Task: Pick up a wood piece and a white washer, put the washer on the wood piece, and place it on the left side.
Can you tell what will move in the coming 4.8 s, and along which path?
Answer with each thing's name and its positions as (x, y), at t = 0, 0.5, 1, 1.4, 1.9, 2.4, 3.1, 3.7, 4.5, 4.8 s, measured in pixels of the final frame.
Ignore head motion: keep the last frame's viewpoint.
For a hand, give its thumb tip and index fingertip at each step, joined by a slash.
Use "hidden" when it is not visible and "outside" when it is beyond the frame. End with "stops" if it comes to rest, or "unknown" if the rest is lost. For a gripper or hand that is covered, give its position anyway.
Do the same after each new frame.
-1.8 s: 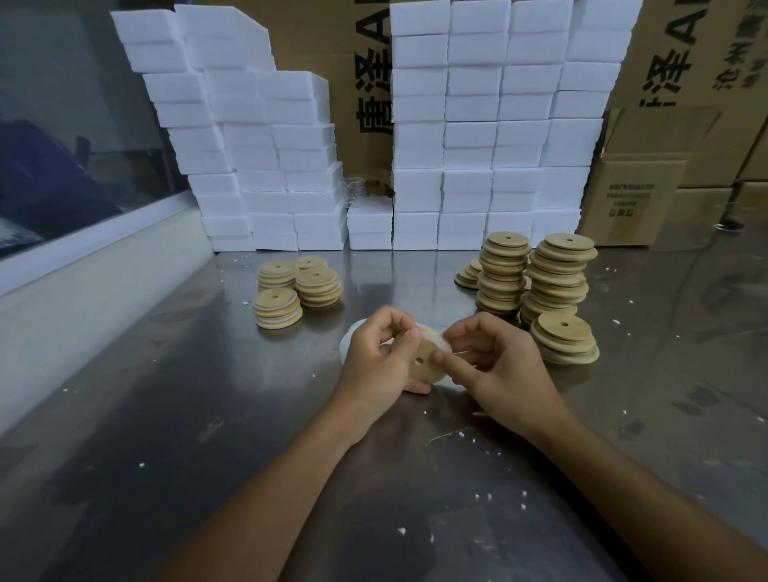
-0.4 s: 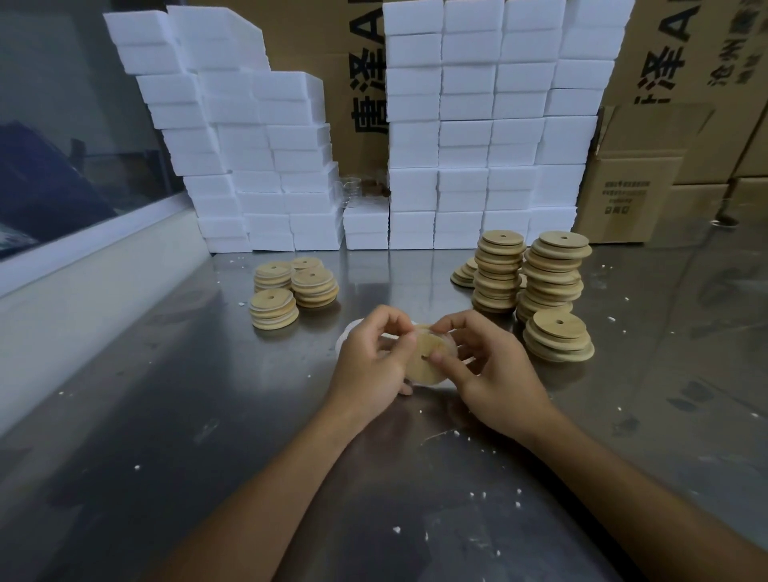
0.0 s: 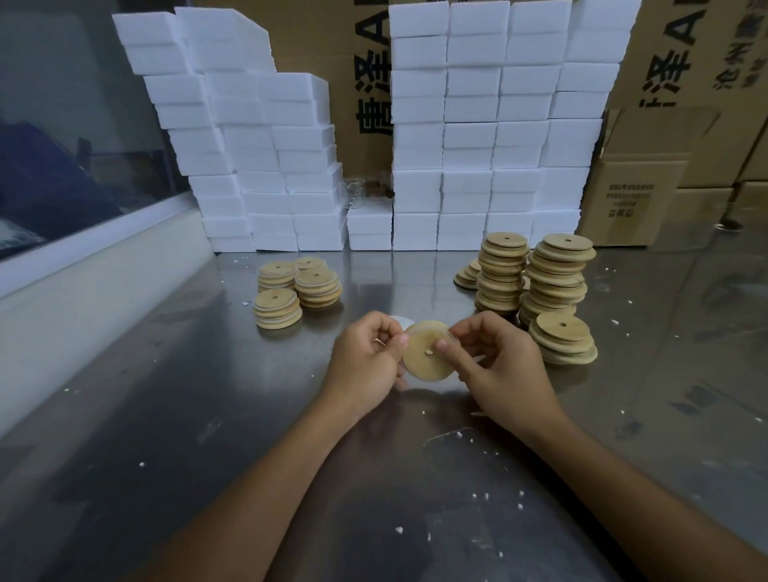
wooden disc with white washer: (427, 350) (279, 285) (271, 281) (272, 288) stops
round wooden disc: (563, 328) (563, 328) (563, 328) (563, 328) (563, 328) (532, 322) (492, 315) (473, 323) (428, 365) (428, 361)
white ring washer: hidden (363, 353) (363, 353) (363, 353) (363, 353) (385, 354) (380, 344) (375, 335) (433, 359) (433, 356)
left hand: (397, 334)/(401, 341) (276, 302)/(284, 304) (273, 293)/(273, 298) (274, 300)/(276, 299) (335, 312)/(338, 318) (415, 359)/(404, 332) (396, 335)/(399, 341) (353, 318)/(365, 328) (408, 331)/(411, 346) (413, 339)/(410, 346)
right hand: (435, 343)/(448, 341) (447, 334)/(450, 342) (447, 337)/(450, 345) (445, 339)/(448, 348) (458, 331)/(461, 338) (517, 339)/(523, 321) (467, 321)/(475, 303) (476, 334)/(466, 310) (433, 339)/(428, 345) (432, 339)/(428, 340)

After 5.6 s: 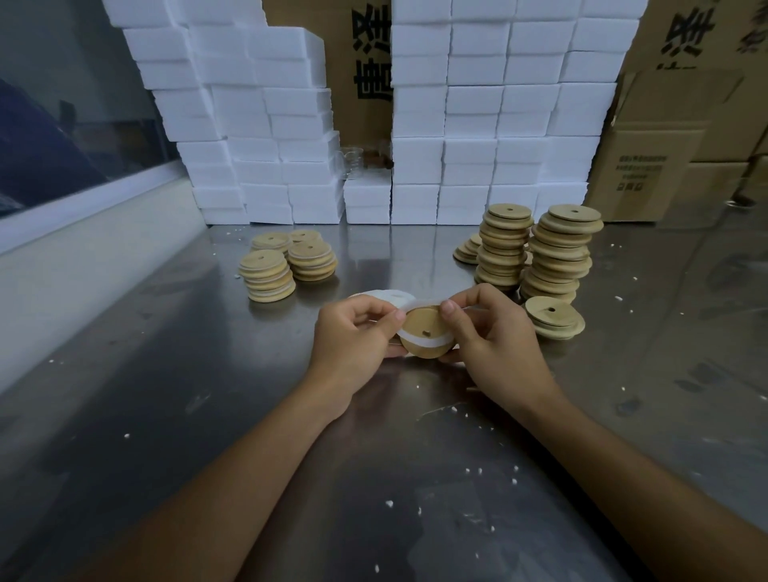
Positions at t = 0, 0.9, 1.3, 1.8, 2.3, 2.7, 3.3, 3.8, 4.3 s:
white ring washer: (426, 337) (421, 331) (416, 338) (410, 335) (412, 336) (414, 334) (422, 336) stops
right hand: (444, 303)/(447, 313) (440, 321)/(447, 326) (431, 326)/(437, 325) (433, 331)/(437, 330) (434, 343)/(440, 334) (432, 340)/(439, 331) (433, 326)/(441, 325) (434, 339)/(440, 332) (442, 341)/(447, 337)

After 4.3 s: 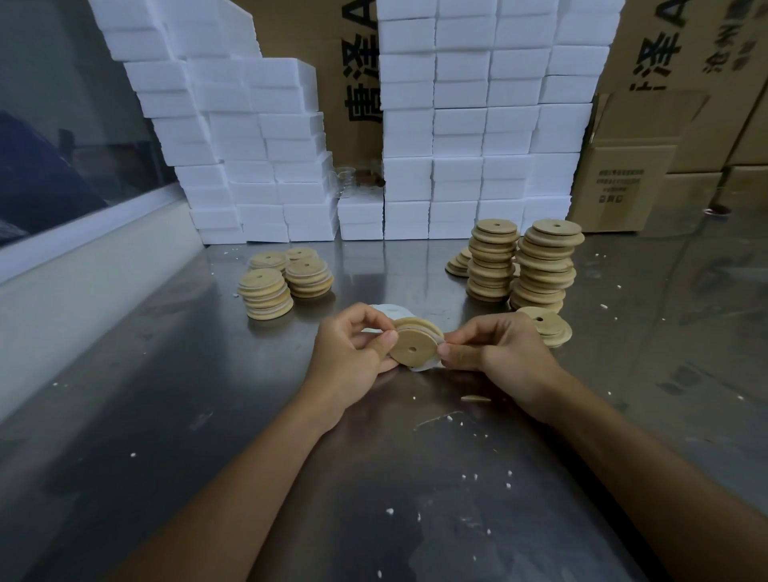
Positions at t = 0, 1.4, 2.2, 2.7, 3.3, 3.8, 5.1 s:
round wooden disc: (414, 343) (414, 342) (304, 311) (281, 328) stops
white ring washer: (418, 347) (415, 337) (305, 317) hidden hidden hidden hidden
round wooden disc: (542, 323) (542, 323) (527, 323) (519, 324) (513, 325) (428, 345) (416, 345)
white ring washer: hidden hidden (352, 343) (361, 342) (380, 329) (427, 348) (417, 345)
left hand: (391, 336)/(392, 335) (401, 329)/(399, 326) (283, 314)/(287, 312) (381, 351)/(369, 347) (354, 307)/(366, 318) (404, 322)/(415, 331) (405, 318)/(404, 325)
right hand: (436, 352)/(441, 349) (433, 338)/(438, 339) (473, 305)/(470, 309) (496, 335)/(506, 312) (489, 338)/(510, 309) (400, 375)/(418, 324) (424, 338)/(429, 334)

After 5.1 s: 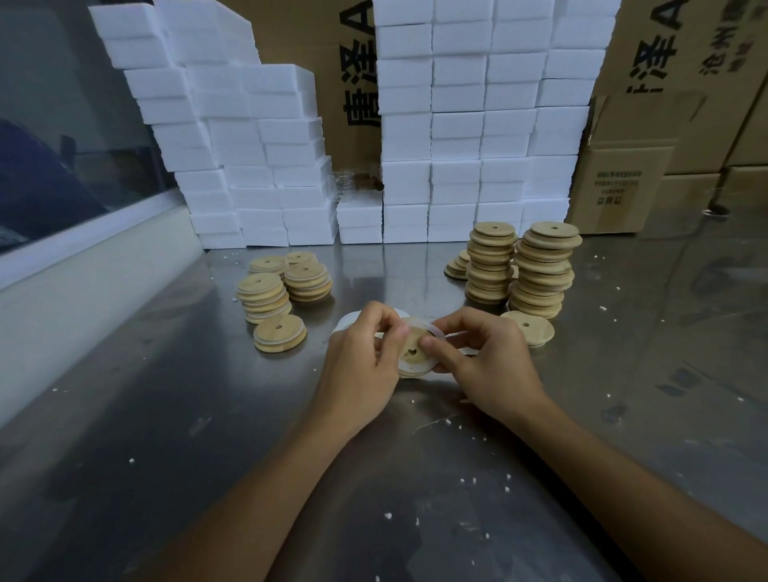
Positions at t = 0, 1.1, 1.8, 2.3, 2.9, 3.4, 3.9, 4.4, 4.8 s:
round wooden disc: (414, 348) (409, 348) (408, 347) (406, 342) (404, 347) (410, 338) stops
left hand: (403, 321)/(402, 328) (386, 330)/(387, 337) (385, 334)/(384, 337) (378, 340)/(384, 325) (395, 342)/(397, 328) (395, 339)/(390, 331) (391, 336)/(388, 331) (405, 327)/(408, 322) (395, 334)/(400, 328)

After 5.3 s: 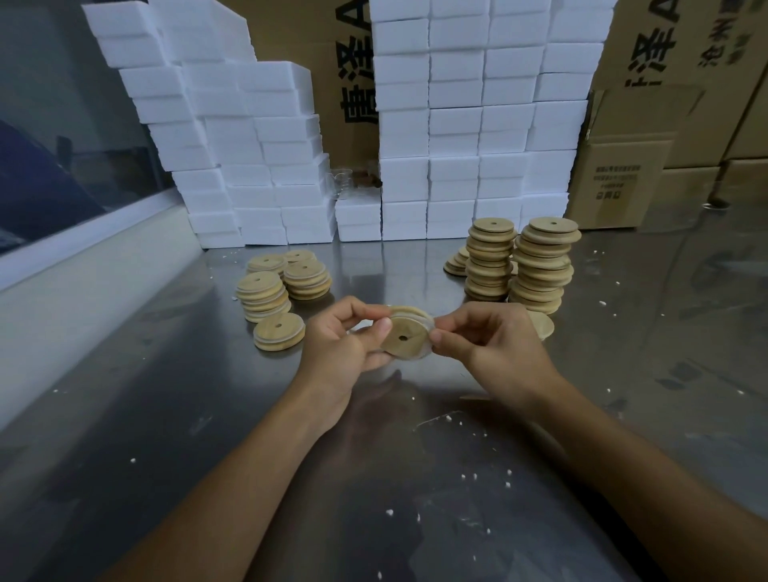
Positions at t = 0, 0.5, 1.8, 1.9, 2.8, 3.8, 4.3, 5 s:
round wooden disc: (406, 334) (407, 335) (408, 334) (406, 328) (407, 326) (284, 316) stops
white ring washer: (409, 335) (408, 331) (408, 330) (406, 326) (407, 327) (286, 321) (280, 327) (280, 327)
round wooden disc: (540, 325) (540, 325) (540, 325) (540, 325) (540, 325) (540, 325) (510, 327) (487, 325)
left hand: (387, 326)/(388, 322) (386, 329)/(386, 327) (388, 326)/(388, 326) (381, 321)/(381, 324) (378, 318)/(380, 321) (285, 331)/(281, 326) (378, 348)/(375, 338) (416, 352)/(419, 349)
right hand: (431, 333)/(432, 335) (428, 332)/(430, 333) (429, 332)/(434, 333) (426, 338)/(434, 334) (417, 332)/(425, 304) (481, 309)/(475, 301) (483, 341)/(494, 317) (470, 322)/(486, 320)

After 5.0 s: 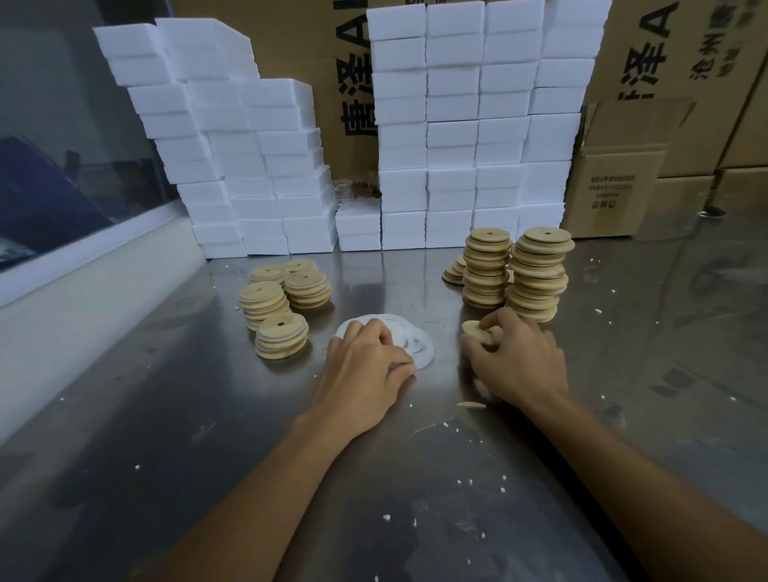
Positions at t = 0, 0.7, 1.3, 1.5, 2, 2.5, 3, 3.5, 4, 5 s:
round wooden disc: (481, 334) (472, 335) (422, 353) (414, 358) (411, 349) (407, 348) (405, 351) (403, 348) (406, 352) (409, 353)
white ring washer: (406, 354) (413, 353) (423, 358) (415, 363) (415, 347) (412, 351) (409, 356) (407, 353) (409, 360) (410, 360)
left hand: (414, 360)/(417, 357) (409, 355)/(408, 360) (394, 331)/(399, 343) (386, 331)/(393, 341) (401, 338)/(398, 337) (391, 342)/(390, 343) (387, 352)/(383, 351) (385, 358)/(381, 357) (406, 343)/(404, 334) (393, 344)/(395, 343)
right hand: (467, 330)/(483, 328) (465, 324)/(481, 317) (442, 312)/(425, 329) (416, 335)/(418, 345) (433, 324)/(432, 330) (432, 337)/(434, 342) (430, 346)/(433, 349) (428, 352)/(432, 354) (426, 346)/(419, 342) (426, 350)/(429, 343)

